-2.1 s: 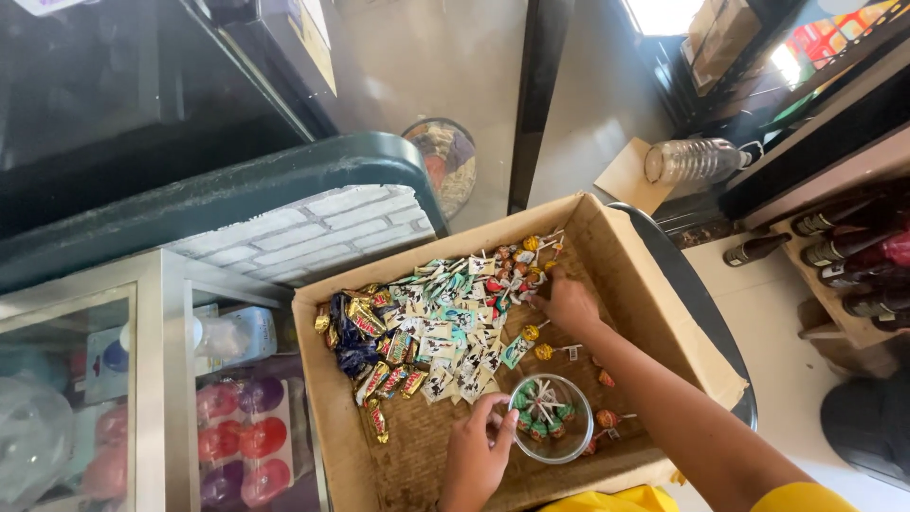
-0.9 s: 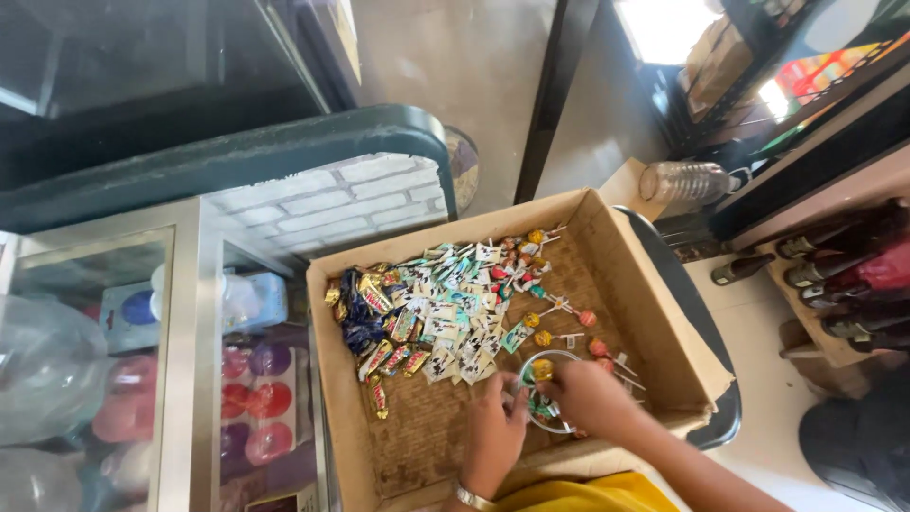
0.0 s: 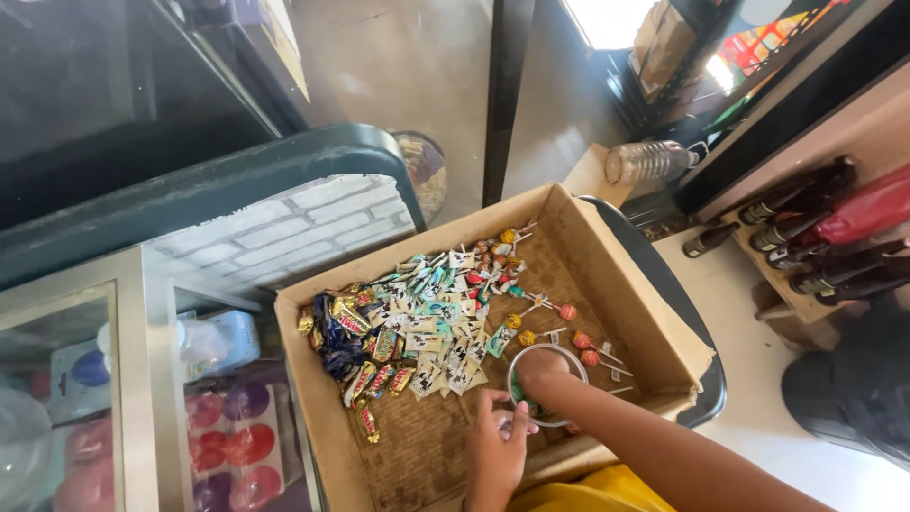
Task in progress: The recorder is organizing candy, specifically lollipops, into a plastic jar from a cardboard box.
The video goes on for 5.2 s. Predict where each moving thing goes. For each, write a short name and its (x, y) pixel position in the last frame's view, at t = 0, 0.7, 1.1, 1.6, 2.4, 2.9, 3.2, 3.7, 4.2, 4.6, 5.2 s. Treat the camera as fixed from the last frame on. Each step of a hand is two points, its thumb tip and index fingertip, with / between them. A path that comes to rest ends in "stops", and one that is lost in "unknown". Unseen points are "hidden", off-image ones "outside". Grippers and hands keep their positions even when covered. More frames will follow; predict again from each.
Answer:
yellow lollipop: (509, 236) (509, 236) (509, 236) (509, 236) (509, 236) (547, 258) (575, 283) (521, 373) hidden hidden hidden
yellow lollipop: hidden hidden hidden hidden hidden (538, 261) (618, 387) (618, 387) (618, 387) (618, 387) hidden
left hand: (525, 402)/(510, 398) (522, 403)/(507, 398) (521, 401)/(506, 399) (520, 396)/(500, 385) (508, 399)/(493, 387) (523, 403)/(504, 394) (528, 404)/(508, 395) stops
right hand: (528, 378)/(529, 377) (528, 383)/(528, 379) (519, 386)/(523, 382) (592, 344)/(578, 345) (526, 251)/(516, 237) (554, 272)/(563, 277) (587, 301)/(592, 296) (541, 386)/(544, 382) (531, 385)/(528, 374) (528, 387)/(530, 380) (622, 373)/(623, 377)

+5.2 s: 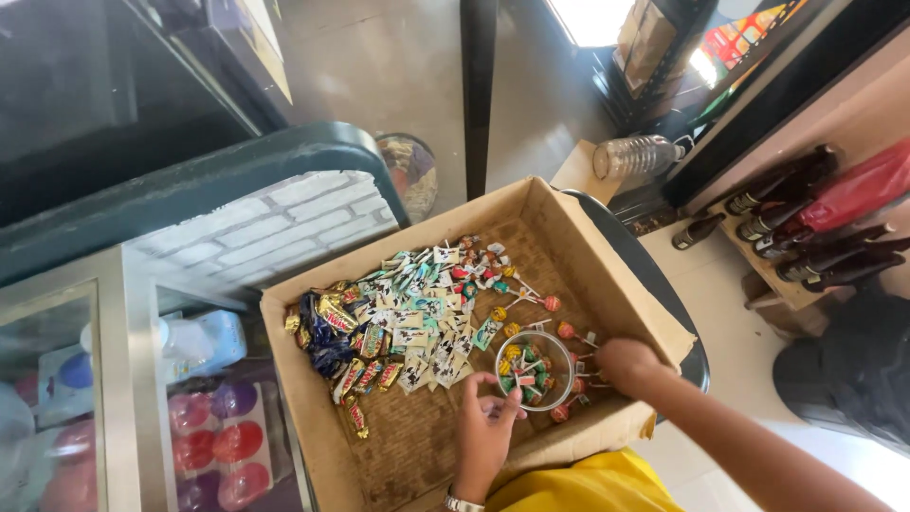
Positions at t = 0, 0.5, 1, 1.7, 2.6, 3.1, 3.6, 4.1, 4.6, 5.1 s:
left hand: (518, 392)/(498, 381) (517, 392)/(497, 384) (520, 392)/(500, 382) (520, 389)/(499, 378) (522, 390)/(518, 408) stops
right hand: (611, 363)/(612, 367) (620, 359)/(615, 353) (573, 357)/(569, 352) (525, 382)/(528, 375) (531, 370)/(533, 369) (533, 375)/(531, 368) (514, 366)/(532, 380) (525, 373)/(528, 372) (522, 370)/(526, 367) (541, 373)/(540, 371)

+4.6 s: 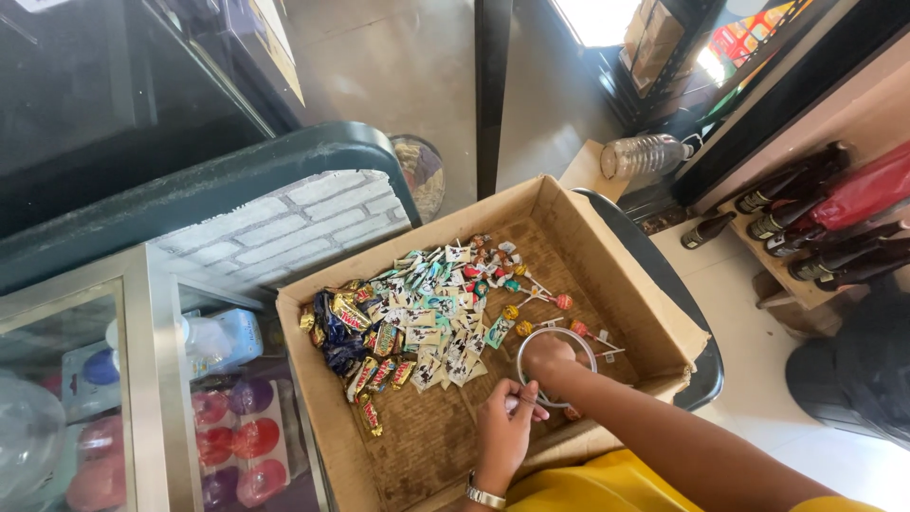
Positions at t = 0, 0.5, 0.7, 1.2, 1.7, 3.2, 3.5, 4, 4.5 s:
clear plastic jar: (556, 367) (550, 365) (555, 366) (550, 370) (555, 361) (546, 381) (545, 380) (550, 375) (535, 383)
yellow lollipop: (519, 269) (519, 269) (519, 269) (519, 269) (530, 260) (630, 295) (615, 299) (624, 317) (633, 323)
left hand: (535, 384)/(532, 401) (530, 382)/(528, 399) (532, 383)/(531, 400) (525, 388)/(522, 404) (534, 378)/(519, 386) (606, 451)/(563, 416) (612, 430)/(571, 391) (559, 375)/(548, 366) (540, 375)/(535, 358)
right hand: (534, 367)/(538, 364) (554, 368)/(552, 367) (587, 345)/(579, 341) (539, 263)/(544, 262) (536, 272)/(543, 266) (641, 311)/(640, 313) (628, 317)/(625, 314) (635, 334)/(634, 332) (643, 339)/(641, 337)

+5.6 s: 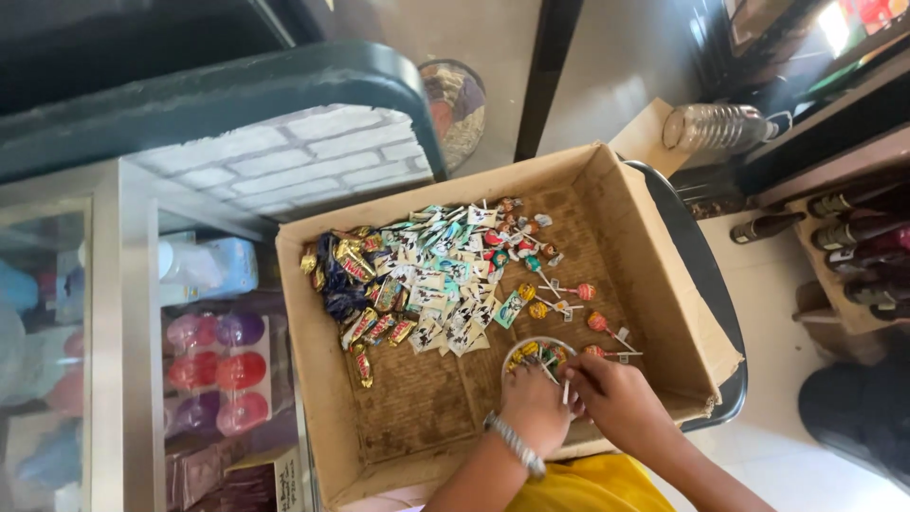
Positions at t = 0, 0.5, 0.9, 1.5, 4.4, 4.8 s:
yellow lollipop: (526, 292) (526, 292) (526, 292) (526, 292) (561, 381) hidden
left hand: (571, 408)/(552, 398) (568, 445)/(542, 403) (544, 417)/(506, 366) (539, 422)/(501, 368) (547, 468)/(503, 447) (518, 379)/(503, 349)
right hand: (570, 376)/(566, 377) (541, 387)/(539, 381) (534, 368)/(528, 370) (605, 329)/(588, 327) (576, 393)/(577, 378) (534, 367)/(533, 364)

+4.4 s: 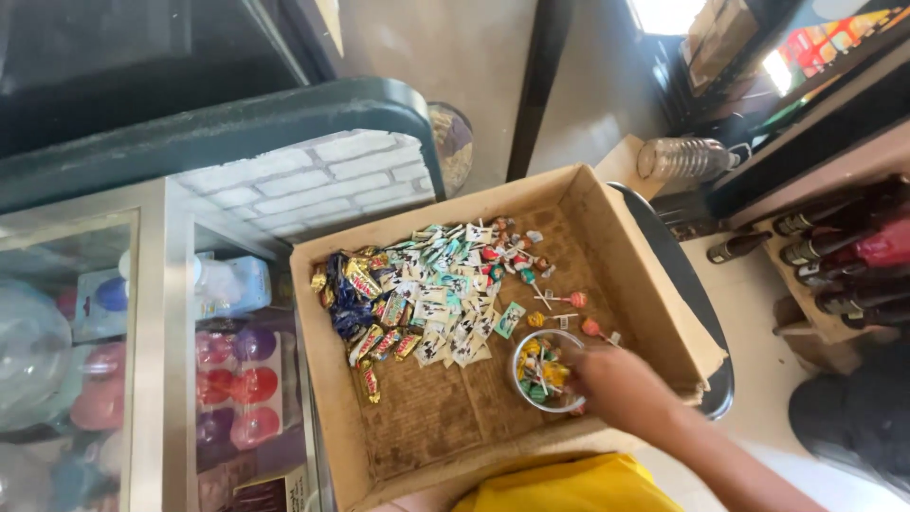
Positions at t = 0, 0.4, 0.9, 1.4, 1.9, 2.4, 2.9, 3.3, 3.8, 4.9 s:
clear plastic jar: (550, 370) (542, 370) (539, 373) (537, 370) (530, 410) hidden hidden hidden (570, 394) (590, 375)
translucent blue lid: hidden hidden hidden hidden outside outside outside outside (581, 363) (587, 372)
left hand: (552, 413)/(513, 407) (517, 375)/(501, 350) (511, 376)/(502, 347) (509, 377)/(494, 349) (399, 428)/(396, 412) outside outside outside (558, 415)/(516, 329) (591, 409)/(562, 331)
right hand: (570, 384)/(570, 371) (530, 372)/(528, 369) (509, 367)/(510, 364) (525, 377)/(527, 371) (502, 426)/(504, 401) outside outside outside (585, 403)/(566, 322) (597, 421)/(549, 369)

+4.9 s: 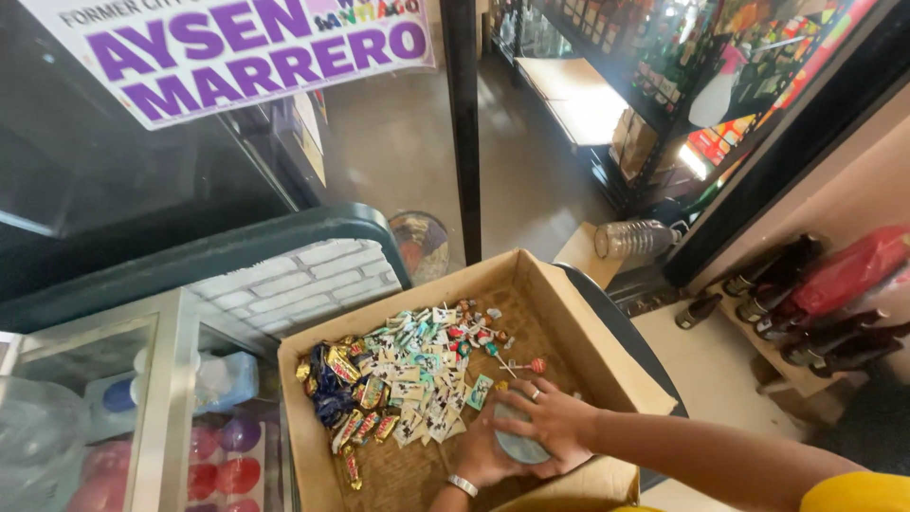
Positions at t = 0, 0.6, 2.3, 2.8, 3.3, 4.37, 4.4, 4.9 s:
clear plastic jar: (523, 431) (519, 429) (505, 425) stops
translucent blue lid: (523, 430) (527, 412) (504, 422) stops
left hand: (538, 469)/(507, 394) (501, 446)/(476, 386) (468, 415)/(469, 403) unknown
right hand: (537, 478)/(486, 429) (525, 461)/(486, 384) outside/(431, 434) unknown

